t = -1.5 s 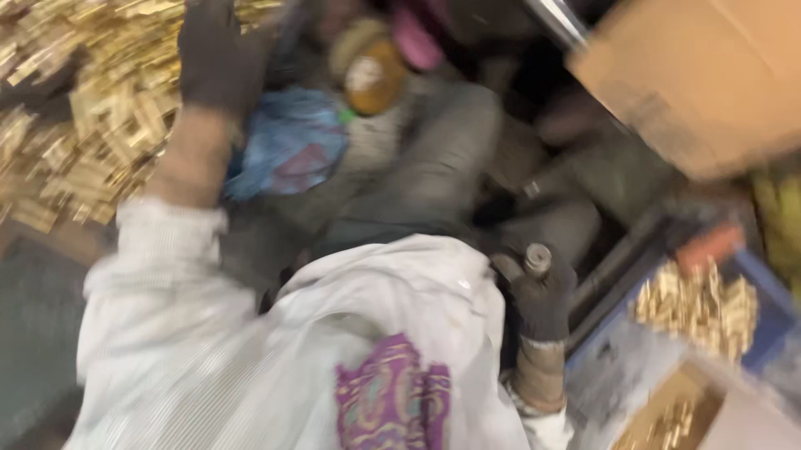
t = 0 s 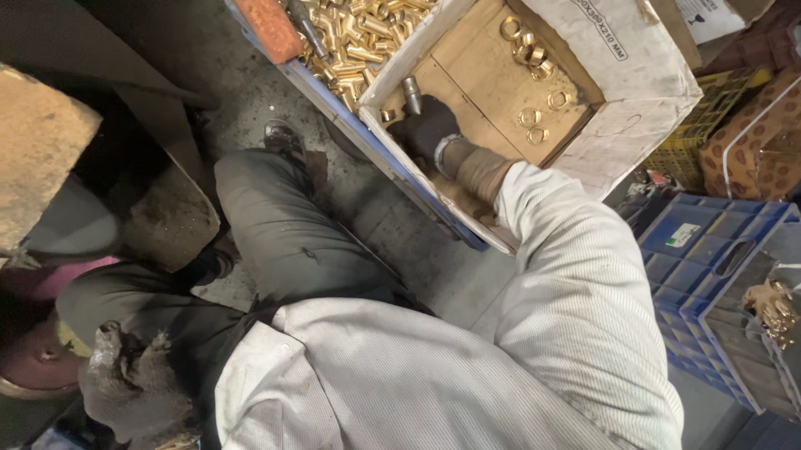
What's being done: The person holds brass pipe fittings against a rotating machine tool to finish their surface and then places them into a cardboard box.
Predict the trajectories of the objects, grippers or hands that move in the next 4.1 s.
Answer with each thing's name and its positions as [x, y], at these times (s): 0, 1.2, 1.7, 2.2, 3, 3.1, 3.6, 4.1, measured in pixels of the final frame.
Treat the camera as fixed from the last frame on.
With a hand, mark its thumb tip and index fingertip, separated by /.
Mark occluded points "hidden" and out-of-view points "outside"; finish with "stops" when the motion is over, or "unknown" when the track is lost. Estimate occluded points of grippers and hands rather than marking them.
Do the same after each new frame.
brass ring fitting: hidden hidden [130, 366] [169, 350] [179, 330] [190, 326] [180, 352] [170, 353]
steel mandrel rod: [309, 31] [446, 95] [210, 289] [206, 339] [201, 336] [212, 333] [201, 353] [195, 354]
red-brown polishing compound bar: [268, 25] [268, 25] [268, 25] [268, 25] [251, 87] [238, 149] [168, 254] [145, 263]
left hand: [147, 357]/[123, 352] [157, 365]/[140, 352] [154, 373]/[117, 338] [157, 372]/[154, 335] [174, 341]/[184, 313] [181, 337]/[193, 309] [172, 362]/[182, 327] [159, 365]/[173, 331]
right hand: [390, 128]/[407, 120] [411, 115]/[414, 66] [172, 341]/[147, 297] [210, 342]/[191, 319] [203, 121]/[202, 79] [190, 182]/[181, 156] [120, 283]/[108, 275] [100, 280]/[89, 279]

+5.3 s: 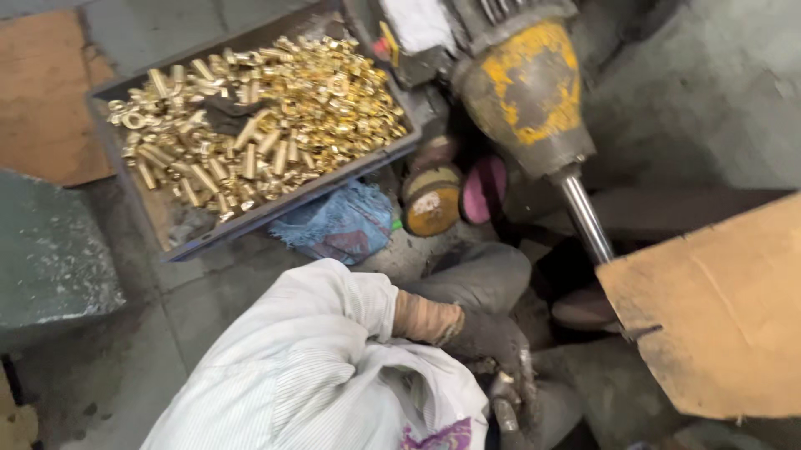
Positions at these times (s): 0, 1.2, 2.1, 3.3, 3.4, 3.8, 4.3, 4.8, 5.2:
brass ring fitting: [504, 379] [556, 306] [547, 295] stops
steel mandrel rod: [506, 402] [559, 318] [550, 305] stops
left hand: [514, 373]/[529, 373] [570, 286]/[576, 274] [557, 269]/[560, 264] stops
right hand: [536, 367]/[535, 362] [558, 327]/[567, 320] [546, 307]/[558, 304] stops

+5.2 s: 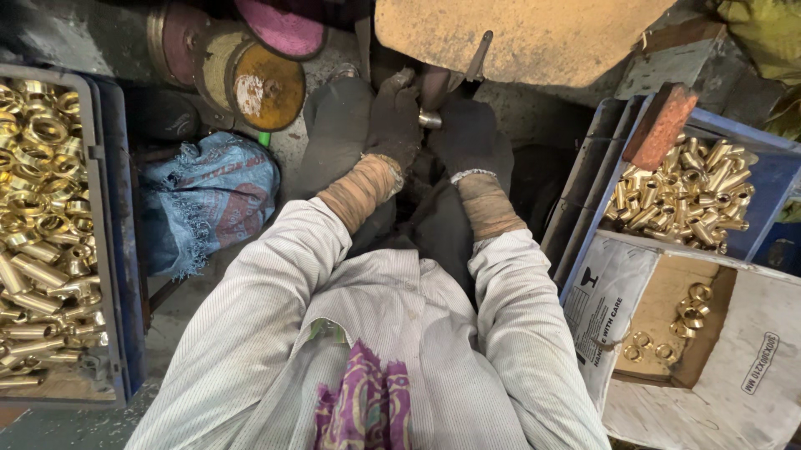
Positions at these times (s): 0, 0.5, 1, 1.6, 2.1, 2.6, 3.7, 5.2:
right hand: [435, 125]/[441, 115] [434, 125]/[441, 116] [434, 127]/[444, 121] [432, 130]/[443, 121] [439, 127]/[447, 120] [441, 125]/[447, 118] [439, 116]/[445, 106] [427, 140]/[438, 126]

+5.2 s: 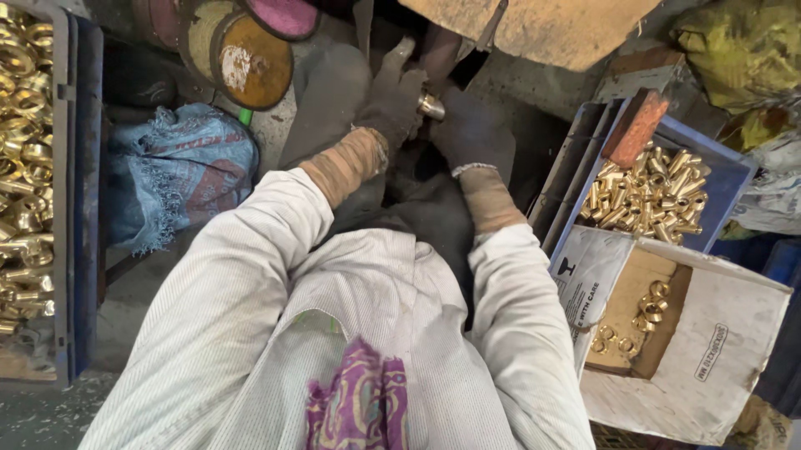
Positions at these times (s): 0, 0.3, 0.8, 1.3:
left hand: [420, 73]/[414, 44] [406, 65]/[401, 41] [402, 72]/[403, 53] [407, 66]/[408, 49]
right hand: [429, 116]/[441, 103] [429, 106]/[436, 97] [425, 104]/[434, 100] [429, 96]/[436, 93]

